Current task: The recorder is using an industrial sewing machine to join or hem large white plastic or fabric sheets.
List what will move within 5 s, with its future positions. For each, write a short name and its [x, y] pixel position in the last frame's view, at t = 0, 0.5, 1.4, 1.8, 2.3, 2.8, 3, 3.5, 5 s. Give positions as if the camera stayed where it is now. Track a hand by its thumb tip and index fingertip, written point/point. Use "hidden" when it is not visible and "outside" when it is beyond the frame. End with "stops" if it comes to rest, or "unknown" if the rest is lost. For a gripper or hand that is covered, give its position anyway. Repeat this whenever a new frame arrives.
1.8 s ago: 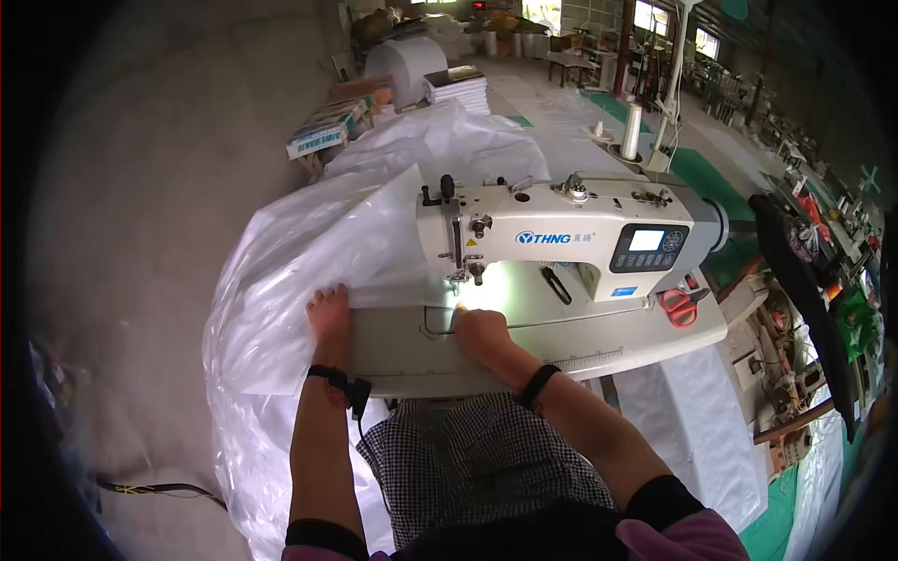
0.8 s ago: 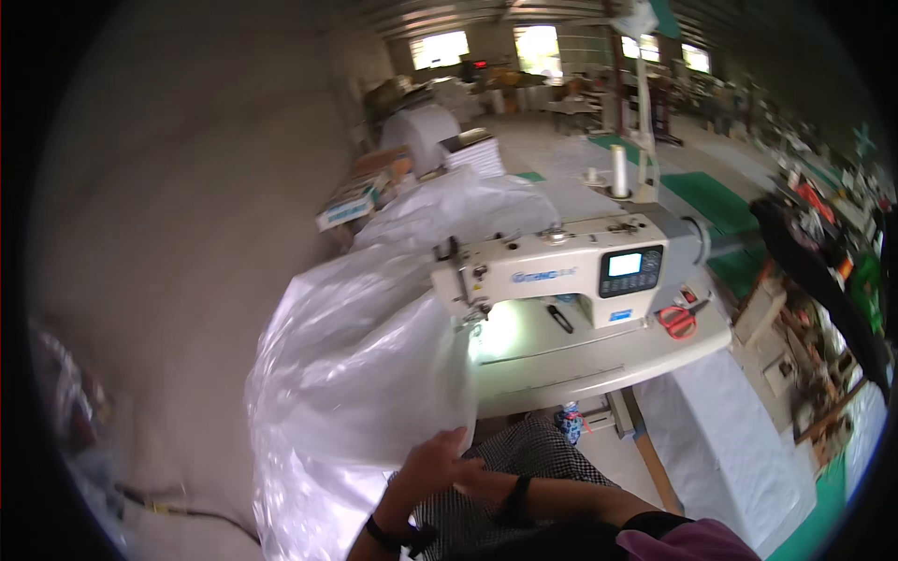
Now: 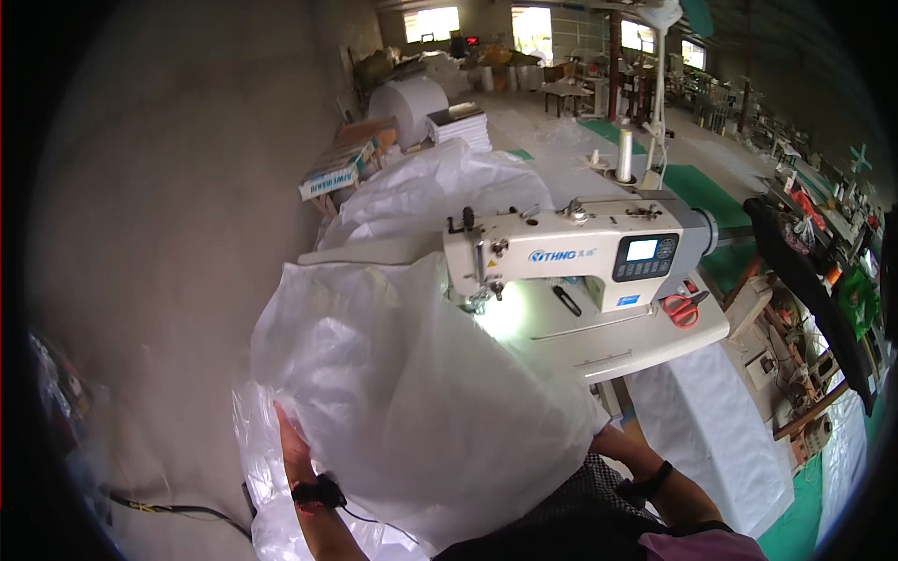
large white woven plastic bag: [414, 400] [369, 406] [370, 418] [378, 428] [396, 423] hidden hidden hidden [368, 402]
white woven plastic sheet: [716, 435] [716, 435] [716, 435] [716, 435] [716, 435] [722, 426] [728, 426] [723, 423] [671, 448]
left hand: [273, 405]/[301, 398] [227, 424]/[223, 420] [477, 466]/[459, 440] [376, 368]/[358, 347] [399, 349]/[383, 327] [533, 476]/[535, 463] [545, 461]/[542, 452] [569, 464]/[566, 458] [597, 425]/[592, 428]
right hand: [570, 445]/[562, 430] [501, 466]/[495, 457] [442, 472]/[435, 462] [429, 491]/[417, 489] [702, 440]/[704, 437] [734, 521]/[734, 523] [743, 515]/[742, 516] [747, 516]/[745, 519] [709, 456]/[721, 439]

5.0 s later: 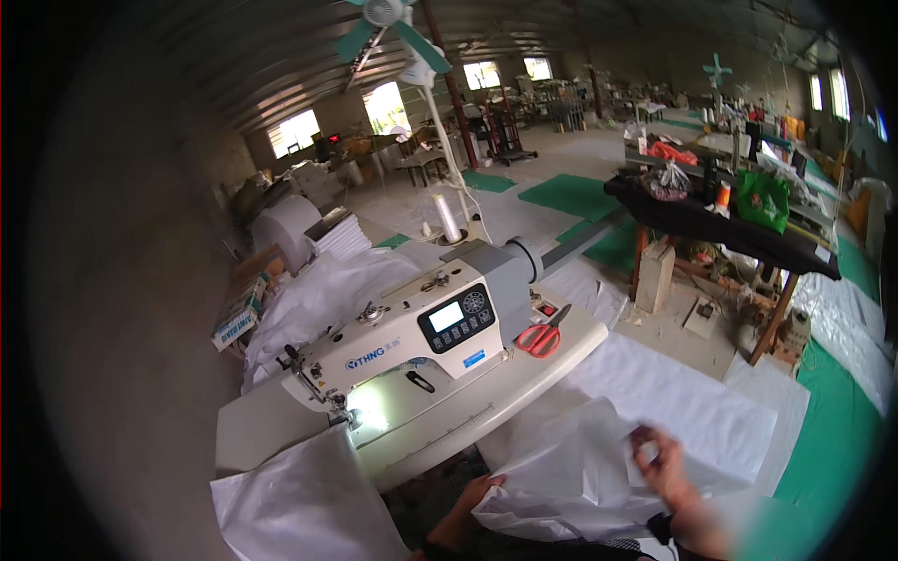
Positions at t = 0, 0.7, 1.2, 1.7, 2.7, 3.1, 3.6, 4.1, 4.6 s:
white woven plastic sheet: [568, 477] [535, 441] [208, 449] [299, 529] [312, 531] [301, 528] [319, 536] [330, 534] [330, 535]
white woven plastic sheet: hidden [692, 443] [660, 382] [653, 384] [619, 418] stops
left hand: [505, 475]/[508, 477] [442, 474]/[438, 454] [160, 553]/[162, 543] outside [272, 538]/[253, 525] [351, 450]/[338, 432] [344, 438]/[338, 432] [345, 434]/[344, 430] [348, 425]/[349, 429]
right hand: [633, 459]/[636, 439] [638, 400]/[631, 391] [706, 385]/[718, 354] [643, 426]/[652, 415] [392, 551]/[395, 560] [406, 560]/outside [412, 537]/[426, 534] [355, 433]/[365, 434] [356, 435]/[357, 429]

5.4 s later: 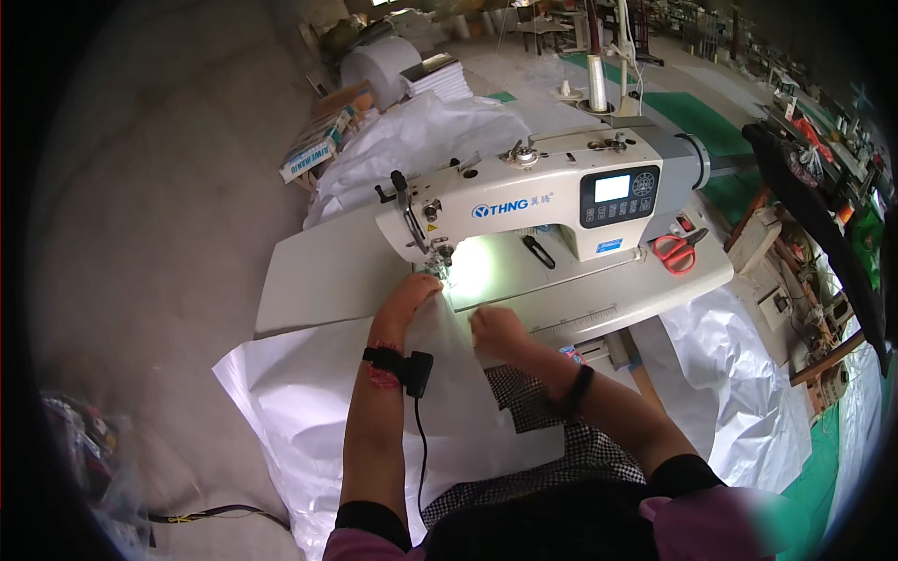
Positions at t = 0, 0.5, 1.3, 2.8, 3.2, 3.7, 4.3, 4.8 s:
large white woven plastic bag: [312, 526] [311, 516] [315, 519] [310, 503] [310, 520] [324, 536] [322, 544] [323, 530]
white woven plastic sheet: [386, 414] [385, 412] [367, 418] [360, 406] [361, 408] [366, 410] [361, 402] [363, 392]
left hand: [439, 284]/[439, 293] [441, 283]/[437, 292] [444, 303]/[444, 297] [440, 294]/[439, 287] [435, 294]/[440, 286] [461, 360]/[464, 347] [456, 305]/[453, 292] [453, 305]/[449, 293]
right hand: [468, 320]/[473, 324] [448, 298]/[448, 304] [450, 322]/[452, 316] [446, 316]/[446, 313] [455, 330]/[459, 321] [470, 318]/[477, 313] [461, 341]/[464, 327] [465, 261]/[462, 260]

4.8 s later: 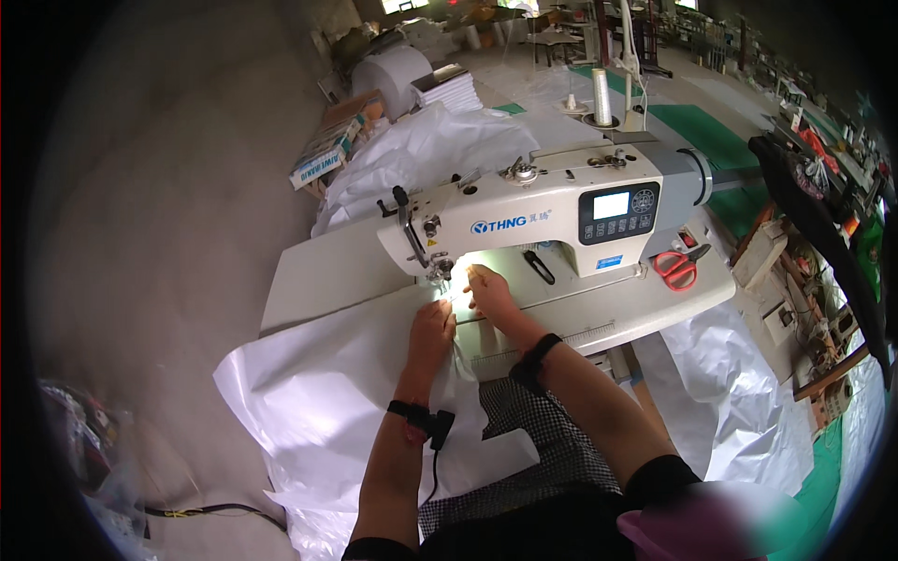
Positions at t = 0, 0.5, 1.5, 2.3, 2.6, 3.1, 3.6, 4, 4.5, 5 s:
large white woven plastic bag: [316, 530] [318, 522] [312, 532] [300, 517] [299, 518] [304, 521] [299, 504] [289, 495] [295, 484] [312, 495]
white woven plastic sheet: [362, 400] [366, 395] [360, 403] [350, 400] [360, 410] [371, 402] [366, 397] [359, 398] [348, 385] [343, 379]
black thread snips: [539, 266] [539, 266] [539, 266] [538, 255] [517, 281] [449, 290] [449, 282] [484, 299] [529, 260] [536, 270]
left hand: [453, 318]/[450, 306] [454, 318]/[449, 304] [446, 315]/[446, 305] [426, 285]/[424, 278] [434, 290]/[431, 289] [442, 289]/[438, 289] [442, 287]/[441, 287] [421, 282]/[424, 277] [421, 332]/[418, 314] [368, 461]/[345, 446]
right hand: [466, 274]/[464, 273] [457, 262]/[456, 262] [462, 309]/[458, 303] [534, 279]/[539, 262] [516, 289]/[525, 283] [463, 307]/[466, 300] [462, 299]/[467, 293] [492, 310]/[501, 305] [533, 296]/[542, 288] [375, 409]/[372, 402]

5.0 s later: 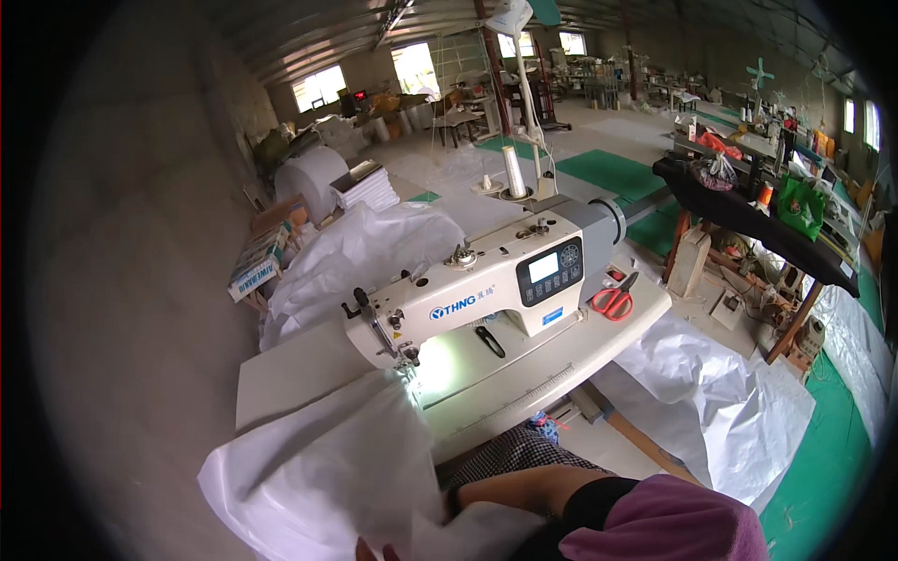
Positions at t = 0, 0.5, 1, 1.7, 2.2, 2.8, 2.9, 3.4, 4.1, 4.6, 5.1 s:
white woven plastic sheet: [337, 477] [297, 414] [316, 445] [311, 476] [305, 482] [335, 479] [331, 474] [336, 497] [350, 517] [355, 505] [347, 501]
left hand: [385, 548]/[358, 540] [288, 469]/[282, 461] [288, 502]/[277, 482] [386, 509]/[375, 509] [309, 524]/[311, 527] [307, 499]/[305, 490] [308, 497]/[304, 484] [326, 531]/[325, 528] outside/[338, 555] outside [440, 558]/[418, 530]
right hand: [376, 499]/[370, 494] [308, 477]/[308, 464] outside/[377, 545] outside [345, 521]/[357, 521] outside outside outside/[438, 560] [375, 500]/[377, 502] [425, 557]/outside outside

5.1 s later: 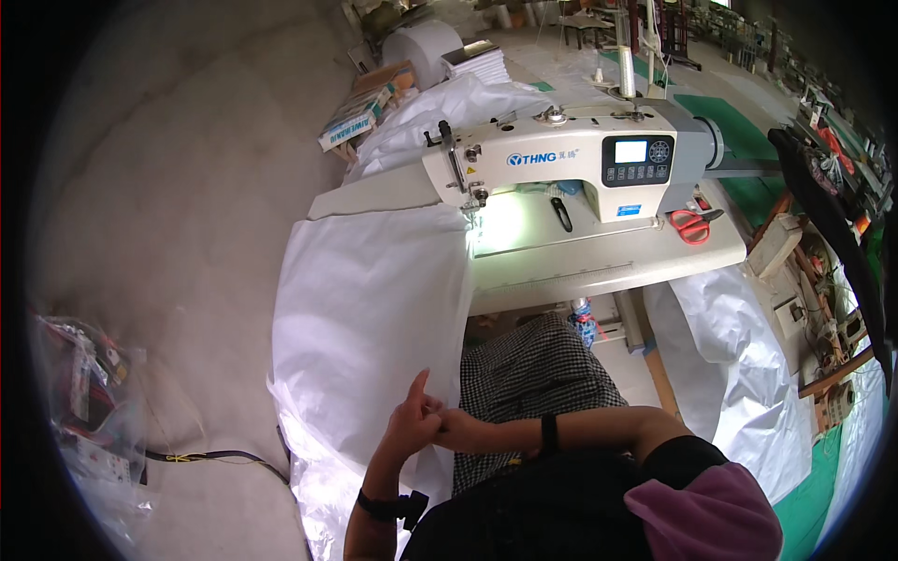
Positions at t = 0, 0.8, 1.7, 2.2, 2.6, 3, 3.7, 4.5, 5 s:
large white woven plastic bag: [323, 498] [324, 488] [320, 485] [318, 469] [317, 466] [319, 464] [321, 442] [308, 427] [306, 419]
white woven plastic sheet: [372, 330] [372, 334] [377, 336] [382, 334] [375, 321] [377, 316] [379, 295] [390, 289] [389, 273]
left hand: [434, 414]/[426, 379] [437, 401]/[427, 390] [488, 396]/[484, 407] [506, 402]/[498, 411] [483, 372]/[471, 380] [499, 357]/[493, 360] [459, 322]/[451, 325] [398, 289]/[386, 274] [397, 260]/[386, 247]
right hand: [426, 437]/[424, 433] [441, 393]/[436, 388] [497, 308]/[506, 303] [486, 275]/[488, 252] [477, 262]/[481, 256] [490, 299]/[493, 278] [479, 276]/[486, 261] [485, 274]/[485, 252] [479, 258]/[483, 248]

